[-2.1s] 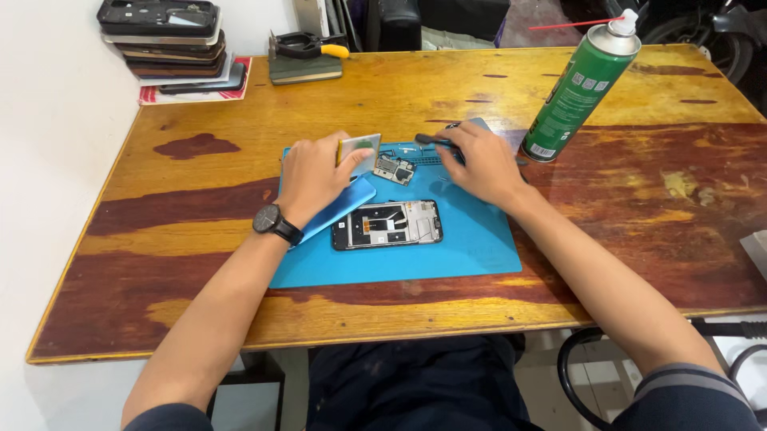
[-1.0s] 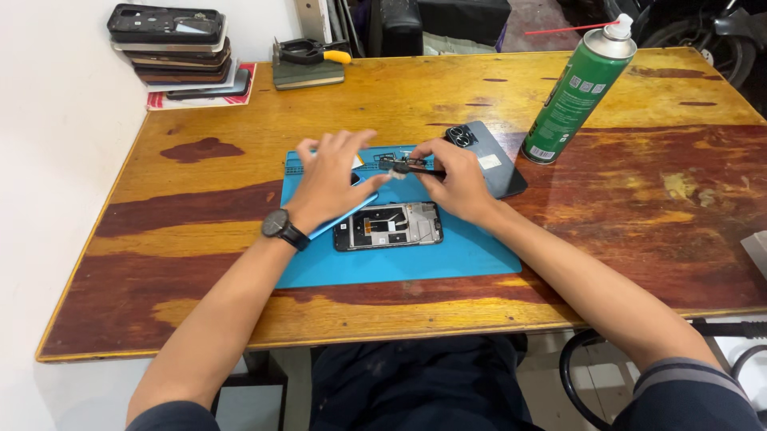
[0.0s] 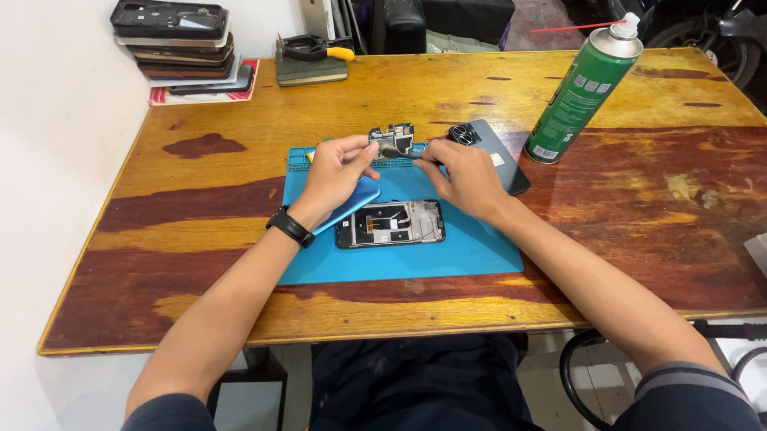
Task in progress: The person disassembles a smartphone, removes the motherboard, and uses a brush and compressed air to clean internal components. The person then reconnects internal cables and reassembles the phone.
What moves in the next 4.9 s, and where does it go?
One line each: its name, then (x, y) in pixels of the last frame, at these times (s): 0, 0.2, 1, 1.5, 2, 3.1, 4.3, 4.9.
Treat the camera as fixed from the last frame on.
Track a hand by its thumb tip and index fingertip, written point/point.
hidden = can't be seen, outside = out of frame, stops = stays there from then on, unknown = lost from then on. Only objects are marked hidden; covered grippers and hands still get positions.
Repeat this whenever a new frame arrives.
small black cleaning brush: (422, 157) (423, 147) (427, 148) (430, 149) (431, 147) (435, 153) (441, 161) (442, 160)
phone motherboard: (392, 141) (391, 141) (390, 145) (388, 144) (387, 142) (387, 143) (416, 144) (415, 141)
left hand: (376, 147)/(383, 146) (376, 147)/(381, 146) (376, 148)/(383, 144) (372, 147)/(379, 144) (371, 146)/(380, 142) (370, 144)/(377, 143) (392, 156)/(406, 148) (392, 154)/(404, 151)

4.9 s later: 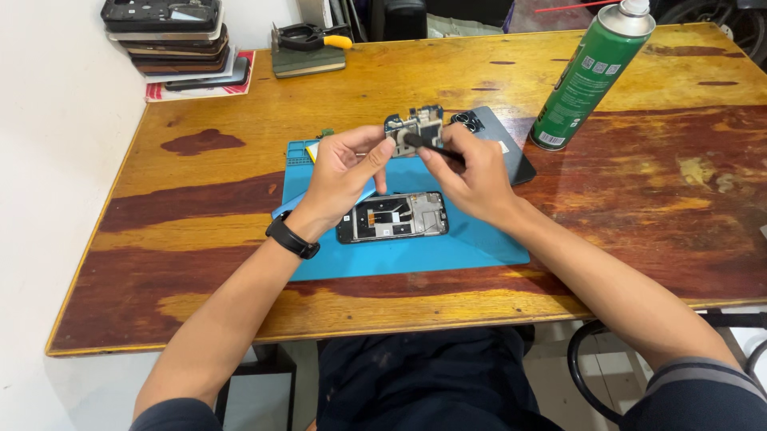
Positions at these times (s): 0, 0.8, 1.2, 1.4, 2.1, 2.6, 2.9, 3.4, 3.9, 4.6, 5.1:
small black cleaning brush: (442, 150) (443, 153) (437, 155) (439, 153) (459, 138) (463, 137) (463, 138) (457, 148) (459, 195) (454, 170) (456, 167)
phone motherboard: (413, 131) (400, 139) (405, 151) (412, 169) (425, 198) (429, 209) stops
left hand: (390, 145)/(403, 141) (410, 169)/(377, 115) (414, 181)/(394, 127) (421, 199)/(402, 148) (428, 226)/(425, 163) (432, 236)/(433, 184) (430, 242)/(435, 189) (430, 241)/(434, 184) (429, 241)/(435, 189) (424, 233)/(436, 171) (428, 230)/(437, 168)
right hand: (425, 152)/(437, 151) (416, 160)/(410, 145) (412, 153)/(412, 162) (419, 162)/(433, 180) (433, 150)/(448, 169) (439, 141)/(454, 162) (439, 143)/(453, 162) (438, 151)/(461, 175) (442, 201)/(488, 188) (449, 162)/(487, 165) (448, 160)/(487, 164)

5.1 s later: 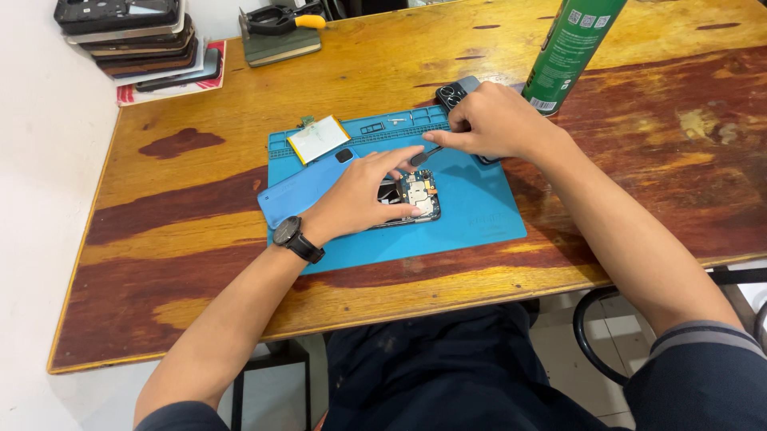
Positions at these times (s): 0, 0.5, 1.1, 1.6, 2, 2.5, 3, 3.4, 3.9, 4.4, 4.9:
small black cleaning brush: (441, 146) (439, 155) (440, 153) (433, 148) (433, 148) (432, 149) (432, 151) (444, 109) (421, 127) (423, 128) (420, 114)
phone motherboard: (419, 195) (420, 198) (421, 198) (423, 202) (421, 202) (420, 202) (420, 202) (410, 178) (395, 140) (398, 142) (400, 144)
opened black phone chassis: (388, 198) (388, 198) (388, 198) (388, 198) (388, 198) (388, 198) (396, 209) (382, 187) (373, 169) (372, 174) (378, 170)
blue phone back cover: (307, 187) (307, 187) (307, 187) (307, 187) (307, 187) (307, 187) (307, 187) (288, 196) stops
left hand: (417, 215)/(421, 149) (412, 213)/(422, 158) (416, 220)/(421, 142) (424, 226)/(434, 192) (427, 231)/(430, 194) (417, 231)/(421, 193) (425, 229)/(426, 195) (415, 205)/(398, 141) (409, 179)/(378, 109) (330, 137)/(335, 141) (382, 217)/(362, 155)
right hand: (431, 140)/(474, 139) (426, 153)/(465, 148) (427, 151)/(464, 146) (429, 147)/(467, 146) (428, 148)/(466, 144) (428, 149)/(465, 145) (426, 150)/(464, 145) (425, 112)/(449, 113) (399, 147)/(395, 146) (400, 142)/(397, 149) (407, 119)/(408, 147)

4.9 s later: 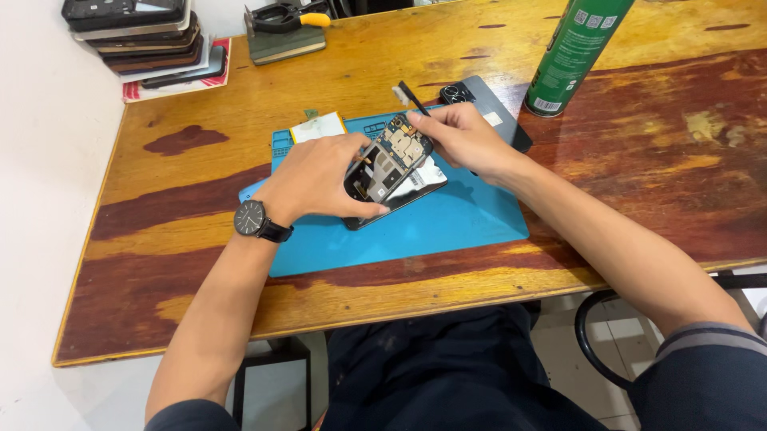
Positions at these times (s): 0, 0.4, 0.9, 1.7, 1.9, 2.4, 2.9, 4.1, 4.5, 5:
small black cleaning brush: (425, 113) (455, 117) (451, 102) (450, 107) (447, 107) (455, 96) (441, 137) (431, 177) (432, 179) (438, 185)
phone motherboard: (405, 141) (398, 128) (422, 157) (430, 177) (430, 174) (411, 123) (387, 125) (395, 133) (395, 133) (400, 137)
opened black phone chassis: (382, 165) (377, 155) (396, 176) (401, 191) (400, 189) (393, 156) (388, 163) (392, 174) (394, 175) (399, 179)
left hand: (385, 214)/(367, 151) (373, 204)/(370, 140) (386, 218)/(386, 158) (406, 227)/(389, 174) (403, 225)/(380, 169) (390, 156)/(390, 148) (403, 166)/(415, 153) (369, 135)/(418, 169) (373, 137)/(417, 165) (386, 147)/(417, 157)
right hand: (412, 117)/(413, 145) (445, 81)/(426, 128) (447, 74)/(432, 121) (441, 80)/(428, 124) (440, 84)/(430, 125) (443, 82)/(430, 106) (404, 147)/(405, 116) (407, 163)/(411, 135) (411, 162)/(406, 136) (417, 155)/(410, 140)

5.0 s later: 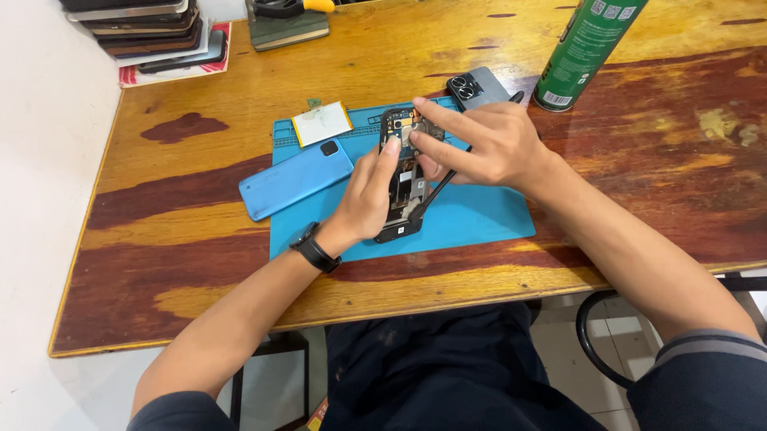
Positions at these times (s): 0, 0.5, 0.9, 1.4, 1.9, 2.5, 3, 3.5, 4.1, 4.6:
small black cleaning brush: (445, 181) (435, 178) (434, 177) (437, 175) (447, 149) (443, 148) (443, 153) (438, 152) (440, 154) (442, 172)
phone motherboard: (406, 131) (396, 127) (398, 126) (398, 128) (395, 126) (417, 161) (414, 182) stops
opened black phone chassis: (404, 175) (399, 171) (402, 171) (400, 174) (395, 170) (391, 188) (382, 194) stops
left hand: (390, 141)/(422, 151) (373, 131)/(425, 158) (374, 126)/(423, 155) (377, 127)/(428, 160) (385, 124)/(422, 150) (418, 210)/(397, 149) (403, 220)/(408, 137) (411, 215)/(410, 137) (408, 217)/(407, 158) (410, 215)/(404, 167)
right hand: (423, 150)/(416, 134) (409, 154)/(398, 129) (409, 159)/(400, 132) (417, 165)/(406, 138) (416, 151)/(401, 114) (423, 173)/(455, 173) (459, 145)/(452, 140) (447, 153)/(457, 153) (423, 166)/(456, 152) (434, 181)/(477, 166)

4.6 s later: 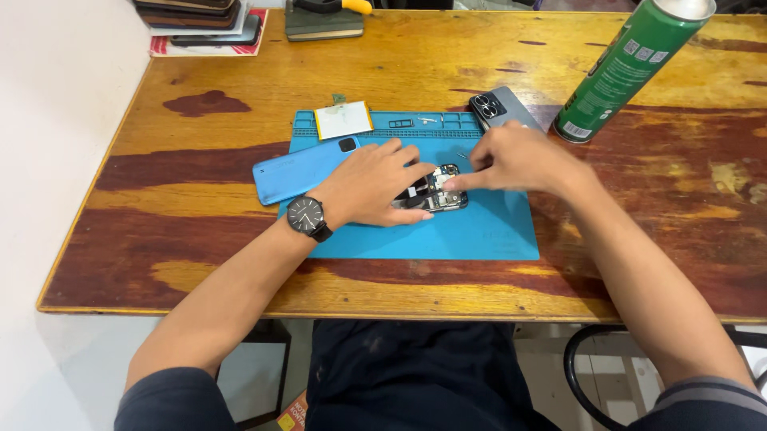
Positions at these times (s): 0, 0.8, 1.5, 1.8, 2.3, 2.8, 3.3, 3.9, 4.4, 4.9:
small black cleaning brush: (464, 182) (384, 218) (395, 205) (479, 137) (465, 162) (480, 180) (483, 175) (470, 168) (471, 178) (479, 165)
left hand: (428, 219)/(429, 172) (423, 199)/(424, 178) (430, 209)/(432, 172) (445, 215)/(436, 168) (432, 219)/(423, 164) stops
right hand: (455, 190)/(499, 182) (403, 225)/(370, 209) (418, 211)/(401, 205) (480, 134)/(513, 143) (468, 162)/(508, 160) (487, 180)/(523, 178) (489, 175)/(524, 172) (480, 168)/(516, 163) (479, 179)/(516, 175) (483, 167)/(517, 165)

